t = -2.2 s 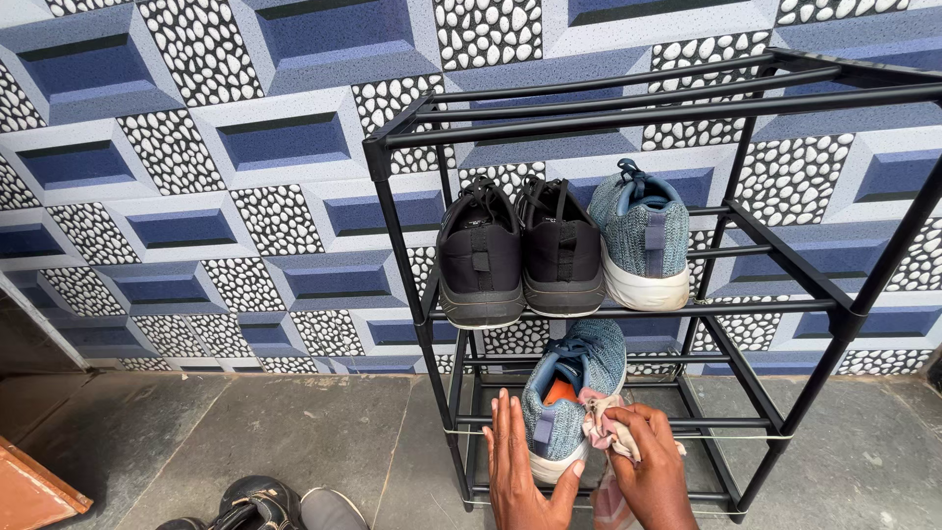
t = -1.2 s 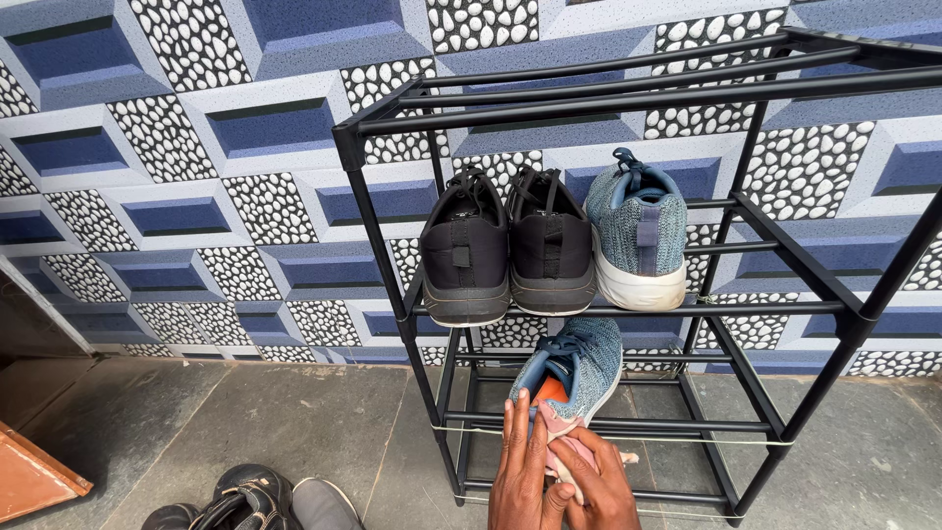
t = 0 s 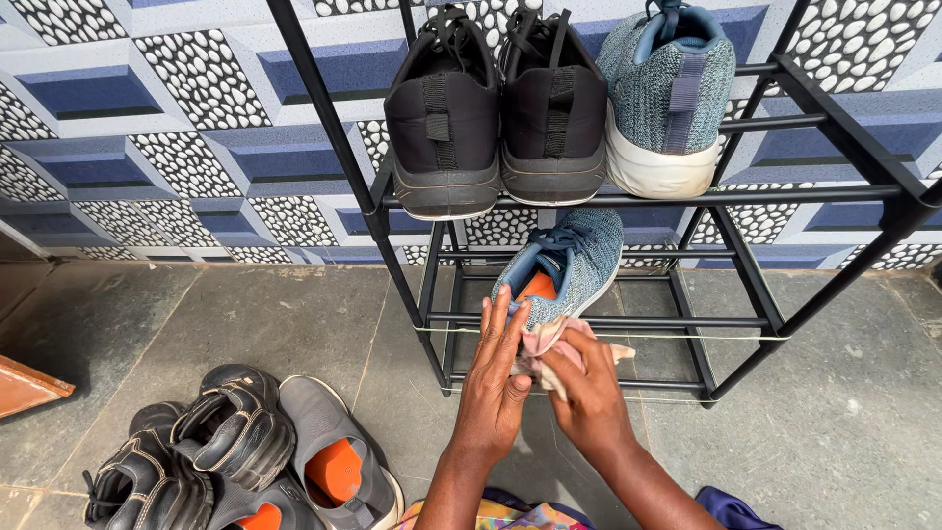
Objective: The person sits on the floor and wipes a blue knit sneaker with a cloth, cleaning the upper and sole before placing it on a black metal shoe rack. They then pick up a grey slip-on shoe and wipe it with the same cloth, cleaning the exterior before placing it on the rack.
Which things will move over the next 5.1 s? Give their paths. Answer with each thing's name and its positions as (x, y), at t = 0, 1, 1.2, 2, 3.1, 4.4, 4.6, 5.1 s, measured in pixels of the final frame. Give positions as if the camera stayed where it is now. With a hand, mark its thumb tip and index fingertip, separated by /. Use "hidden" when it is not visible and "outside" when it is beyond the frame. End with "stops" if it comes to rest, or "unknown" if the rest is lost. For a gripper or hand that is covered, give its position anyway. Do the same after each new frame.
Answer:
pink and cream cloth: (551, 350) (546, 338) (557, 336) (581, 339) (572, 340) (579, 332) (602, 324) (602, 330)
left hand: (522, 378)/(524, 304) (523, 375)/(525, 305) (521, 374)/(526, 304) (528, 373)/(527, 307) (534, 366)/(526, 308) (521, 366)/(509, 330) (526, 365)/(507, 324) (509, 362)/(501, 304)
right hand: (548, 381)/(539, 346) (540, 389)/(519, 347) (567, 364)/(559, 313) (592, 351)/(594, 318) (584, 349)/(588, 298) (591, 352)/(591, 301) (613, 343)/(620, 289) (616, 348)/(616, 296)

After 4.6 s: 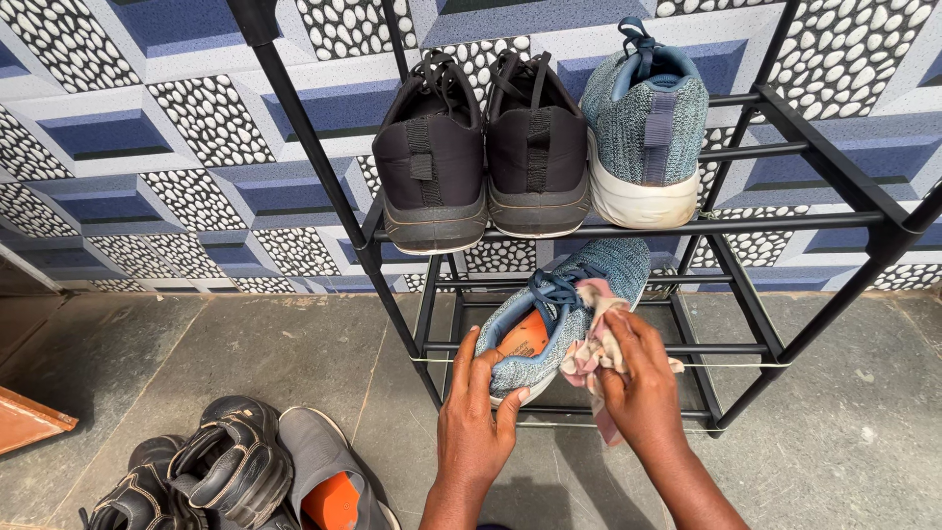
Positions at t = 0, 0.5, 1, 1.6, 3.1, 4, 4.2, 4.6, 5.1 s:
blue knit sneaker: (561, 312) (555, 314) (552, 305) (555, 308) (576, 342) (576, 337) (576, 338) (583, 327) (582, 330)
pink and cream cloth: (595, 347) (597, 354) (535, 385) (557, 372) (656, 346) (650, 341) (658, 326) (580, 367) (619, 356)
left hand: (519, 390)/(499, 350) (503, 387)/(493, 330) (509, 396)/(501, 334) (505, 375)/(494, 322) (527, 383)/(512, 365) (540, 380)/(497, 339) (538, 387)/(498, 332) (536, 380)/(501, 335) (534, 380)/(498, 336)
right hand: (606, 367)/(611, 312) (611, 372)/(610, 319) (546, 405)/(533, 361) (572, 390)/(559, 345) (671, 347)/(674, 312) (675, 349)/(679, 312) (664, 354)/(677, 318) (589, 376)/(595, 348) (624, 374)/(638, 350)

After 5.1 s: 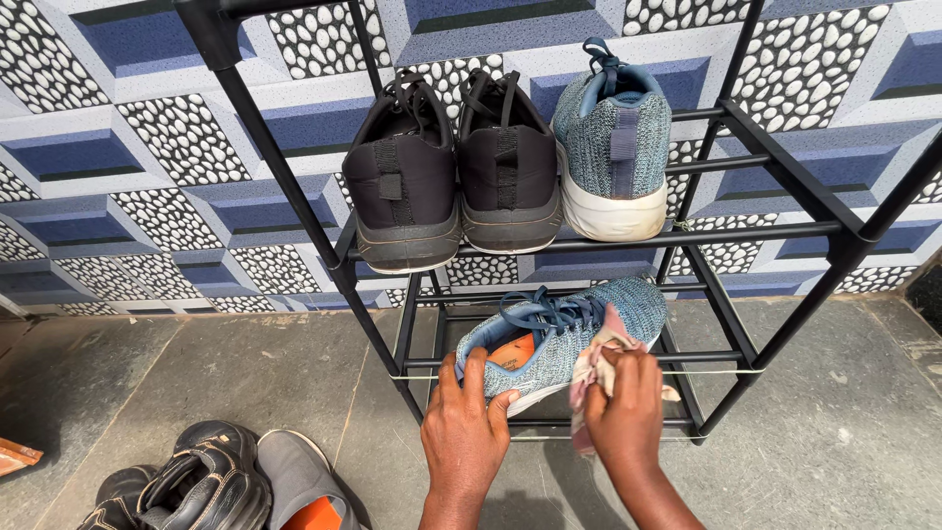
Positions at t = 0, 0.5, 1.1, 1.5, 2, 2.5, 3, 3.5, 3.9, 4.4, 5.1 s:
blue knit sneaker: (561, 340) (549, 336) (521, 339) (527, 338) (530, 352) (545, 344) (548, 349) (556, 374) (568, 356) (564, 368) (533, 372)
pink and cream cloth: (598, 365) (631, 355) (527, 391) (532, 379) (602, 343) (525, 384) (552, 372) (640, 357) (532, 383) (664, 380) (579, 375)
left hand: (513, 391)/(478, 348) (493, 385)/(464, 377) (458, 385)/(441, 385) (471, 381)/(444, 389) (481, 386)/(452, 389) (490, 396)/(457, 387) (490, 401)/(462, 389) (490, 417)/(471, 397) (490, 404)/(475, 387) (481, 395)/(494, 346) (493, 405)/(496, 391)
right hand: (604, 383)/(617, 359) (639, 359)/(646, 340) (538, 410)/(535, 379) (522, 429)/(519, 383) (599, 378)/(602, 340) (535, 414)/(527, 371) (550, 402)/(549, 362) (642, 353)/(648, 326) (538, 416)/(532, 375) (685, 340)/(684, 318) (577, 393)/(582, 357)

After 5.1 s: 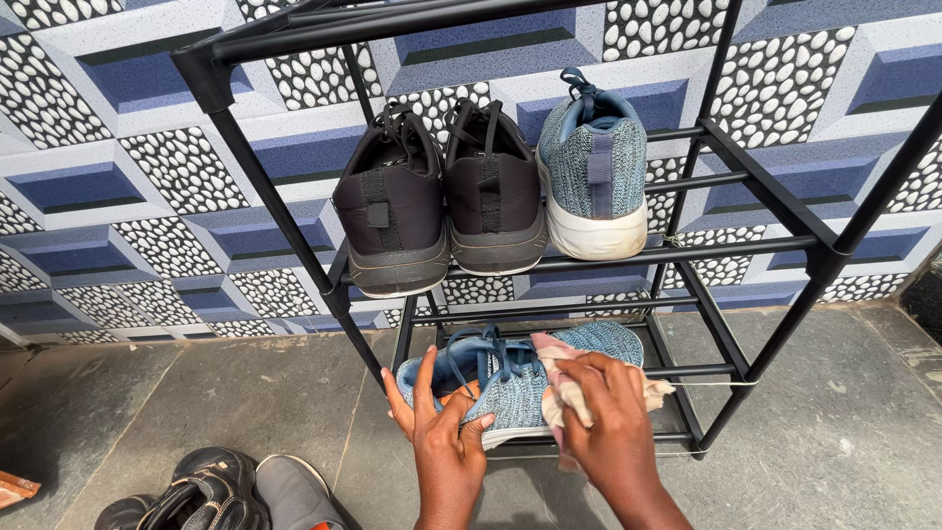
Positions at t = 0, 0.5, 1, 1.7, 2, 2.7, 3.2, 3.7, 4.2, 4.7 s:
blue knit sneaker: (518, 383) (528, 387) (515, 376) (523, 368) (515, 372) (523, 358) (525, 350) (528, 354) stops
pink and cream cloth: (564, 386) (578, 384) (599, 405) (557, 453) (548, 421) (500, 431) (541, 375) (562, 383) (493, 403) (505, 406)
left hand: (479, 416)/(483, 402) (480, 419)/(495, 425) (480, 398)/(409, 364) (517, 410)/(483, 362) (541, 453)/(476, 370) (501, 467)/(475, 411) (493, 471)/(473, 408) (488, 440)/(448, 387) (498, 430)/(441, 374) (496, 431)/(464, 393)
right hand: (562, 403)/(566, 367) (582, 399)/(573, 362) (607, 391)/(609, 352) (558, 433)/(565, 391) (547, 415)/(546, 371) (514, 462)/(496, 412) (477, 397)/(464, 379) (573, 393)/(548, 365) (511, 440)/(480, 401) (531, 445)/(495, 399)

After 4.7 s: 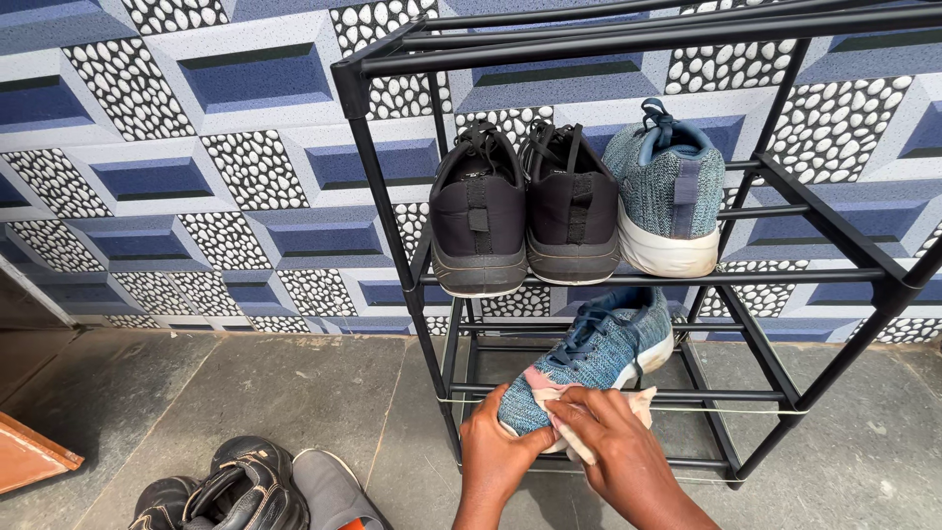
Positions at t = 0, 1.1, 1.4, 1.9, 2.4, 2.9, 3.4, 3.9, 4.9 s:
blue knit sneaker: (589, 358) (593, 379) (607, 366) (596, 382) (606, 368) (606, 368) (607, 368) (604, 370) (588, 382)
pink and cream cloth: (562, 408) (658, 342) (566, 395) (675, 344) (565, 408) (574, 422) (574, 424) (619, 406) (667, 369)
left hand: (553, 430)/(520, 394) (523, 418)/(513, 402) (520, 417)/(515, 406) (519, 420)/(510, 405) (519, 421)/(513, 406) (516, 412)/(512, 405) (520, 411)/(515, 407) (518, 413)/(509, 408) (515, 406)/(506, 407)
right hand: (586, 446)/(554, 400) (663, 370)/(663, 338) (585, 435)/(560, 387) (685, 355)/(678, 318) (579, 449)/(560, 405) (574, 453)/(574, 421) (593, 458)/(576, 419) (630, 435)/(616, 398) (651, 409)/(671, 355)

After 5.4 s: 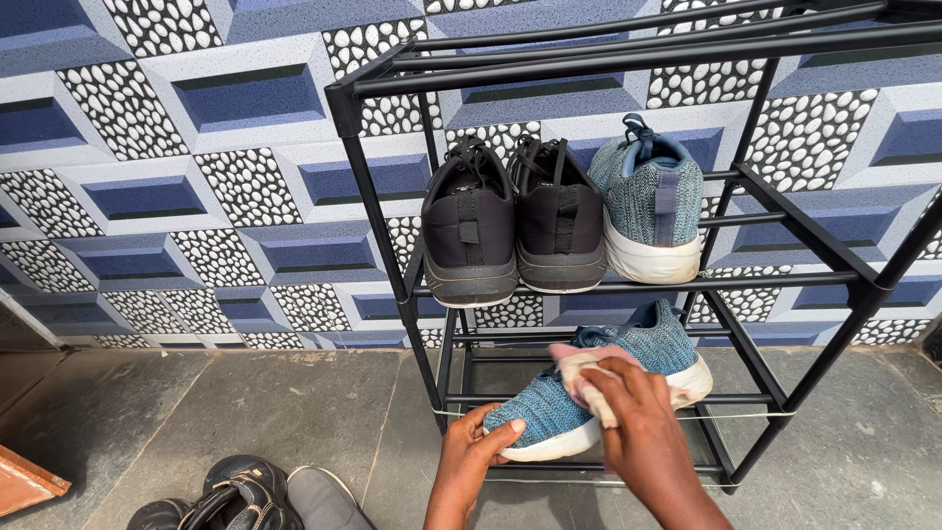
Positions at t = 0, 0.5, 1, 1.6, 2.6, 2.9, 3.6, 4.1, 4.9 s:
blue knit sneaker: (596, 383) (583, 397) (593, 398) (598, 377) (569, 390) (542, 397) (543, 410) (548, 410) (551, 391)
pink and cream cloth: (589, 375) (644, 359) (676, 353) (588, 408) (683, 398) (635, 407) (567, 423) (586, 401) (607, 402)
left hand: (516, 421)/(509, 412) (518, 432)/(509, 413) (518, 430)/(509, 413) (508, 415)/(508, 417) (484, 440)/(467, 397) (486, 445)/(456, 384) (535, 450)/(514, 388) (546, 449)/(513, 402) (537, 433)/(526, 420)
right hand: (609, 417)/(587, 371) (650, 398)/(639, 353) (686, 374)/(678, 335) (590, 458)/(583, 399) (697, 394)/(692, 358) (642, 405)/(647, 369) (573, 457)/(568, 412) (596, 445)/(585, 398) (610, 443)/(608, 394)

